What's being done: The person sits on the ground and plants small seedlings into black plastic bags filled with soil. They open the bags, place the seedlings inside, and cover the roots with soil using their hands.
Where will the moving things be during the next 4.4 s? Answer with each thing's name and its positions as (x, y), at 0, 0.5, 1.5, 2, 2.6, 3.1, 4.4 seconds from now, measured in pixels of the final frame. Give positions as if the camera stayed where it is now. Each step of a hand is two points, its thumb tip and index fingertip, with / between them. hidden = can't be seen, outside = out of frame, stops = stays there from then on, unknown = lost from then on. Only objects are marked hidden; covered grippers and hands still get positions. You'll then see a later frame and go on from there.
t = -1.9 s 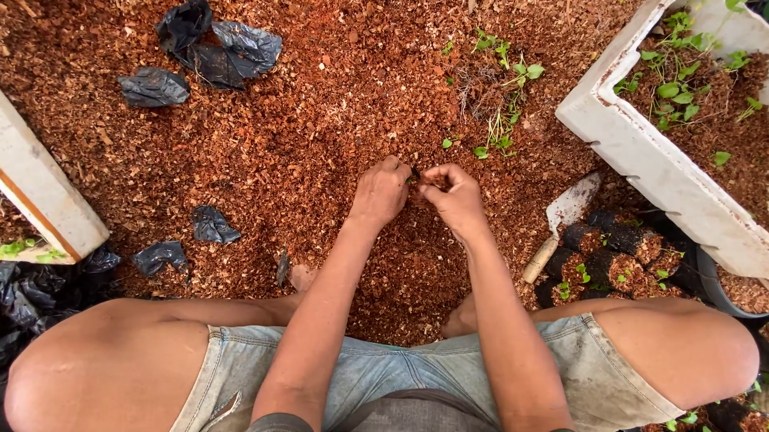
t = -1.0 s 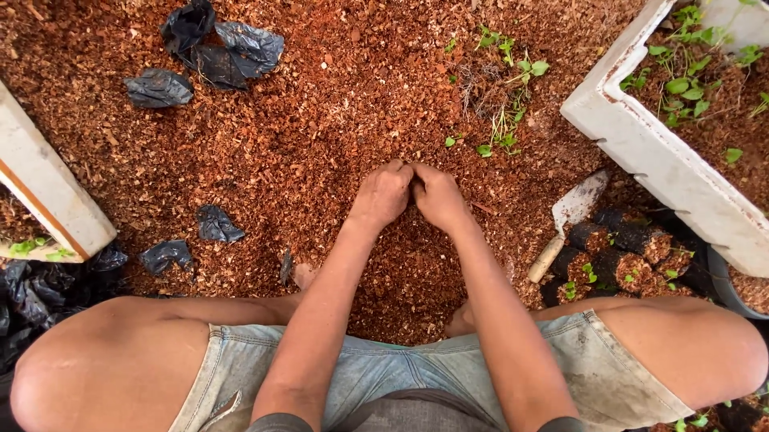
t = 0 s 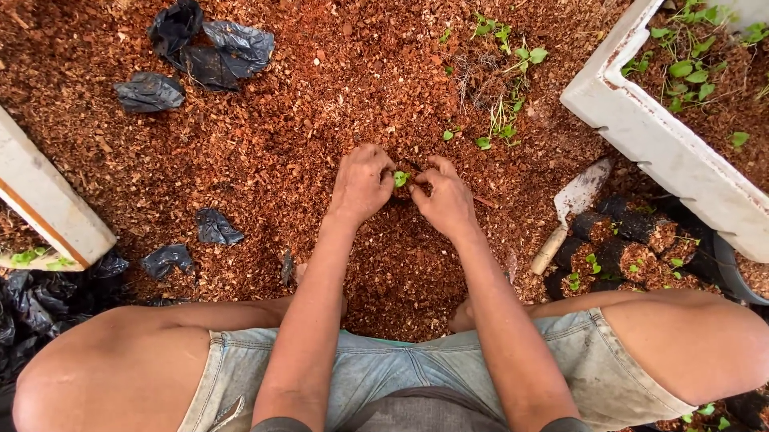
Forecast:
left hand: (387, 175)/(392, 171) (399, 186)/(404, 175) (395, 186)/(401, 175) (396, 190)/(400, 172) (403, 189)/(399, 175) (401, 192)/(397, 177) (397, 191)/(405, 171)

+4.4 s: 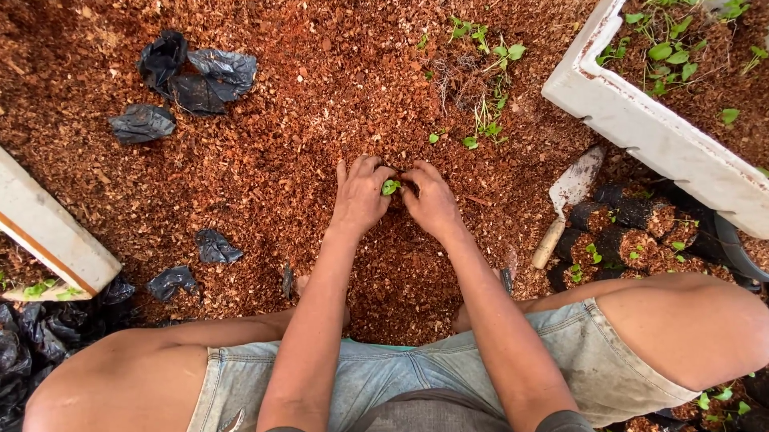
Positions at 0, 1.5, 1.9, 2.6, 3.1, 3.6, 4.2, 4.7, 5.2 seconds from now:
left hand: (386, 198)/(392, 178) (389, 200)/(382, 183) (389, 195)/(385, 181) (390, 192)/(395, 174) (397, 193)/(408, 186) (403, 202)/(410, 199) (407, 207)/(410, 204) (400, 193)/(408, 189) (386, 183)/(406, 180)
right hand: (404, 196)/(403, 183) (400, 208)/(405, 190) (398, 203)/(401, 184) (407, 222)/(419, 200) (413, 245)/(416, 220) (418, 178)/(417, 161) (382, 160)/(382, 167) (419, 180)/(421, 169) (412, 233)/(416, 216)

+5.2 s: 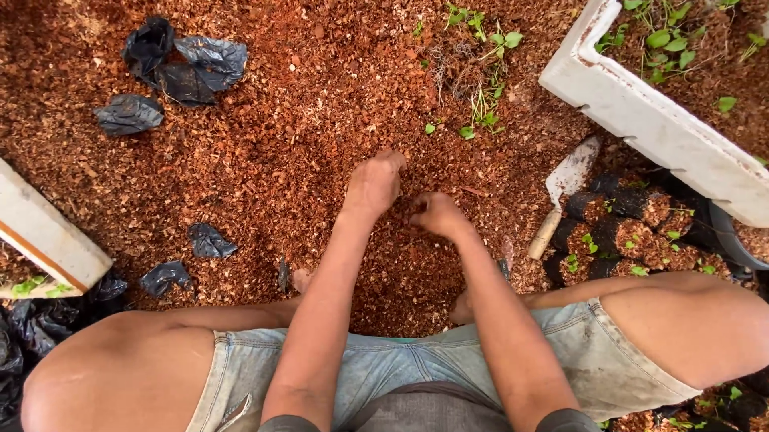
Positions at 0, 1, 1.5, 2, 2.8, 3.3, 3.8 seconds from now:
left hand: (382, 174)/(403, 171) (373, 164)/(384, 154) (399, 196)/(408, 186) (421, 214)/(423, 191) (374, 180)/(380, 171) (366, 191)/(373, 176) (369, 191)/(383, 170)
right hand: (410, 224)/(413, 207) (418, 190)/(419, 178) (416, 238)/(416, 226) (393, 178)/(387, 161) (437, 169)/(423, 158) (405, 184)/(398, 172) (408, 186)/(399, 176)

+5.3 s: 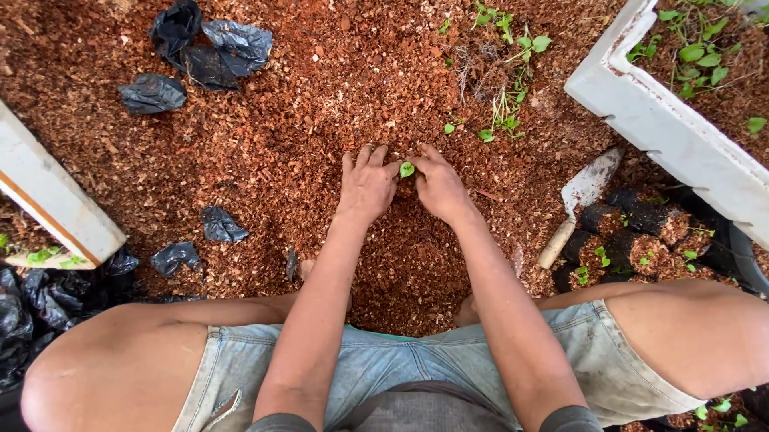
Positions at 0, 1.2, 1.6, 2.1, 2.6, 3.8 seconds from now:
left hand: (390, 187)/(398, 172) (382, 189)/(386, 185) (383, 187)/(387, 181) (398, 189)/(399, 169) (397, 189)/(403, 166) (402, 197)/(390, 169)
right hand: (419, 184)/(407, 165) (419, 194)/(416, 186) (418, 194)/(415, 184) (410, 187)/(410, 164) (409, 193)/(410, 165) (414, 199)/(419, 188)

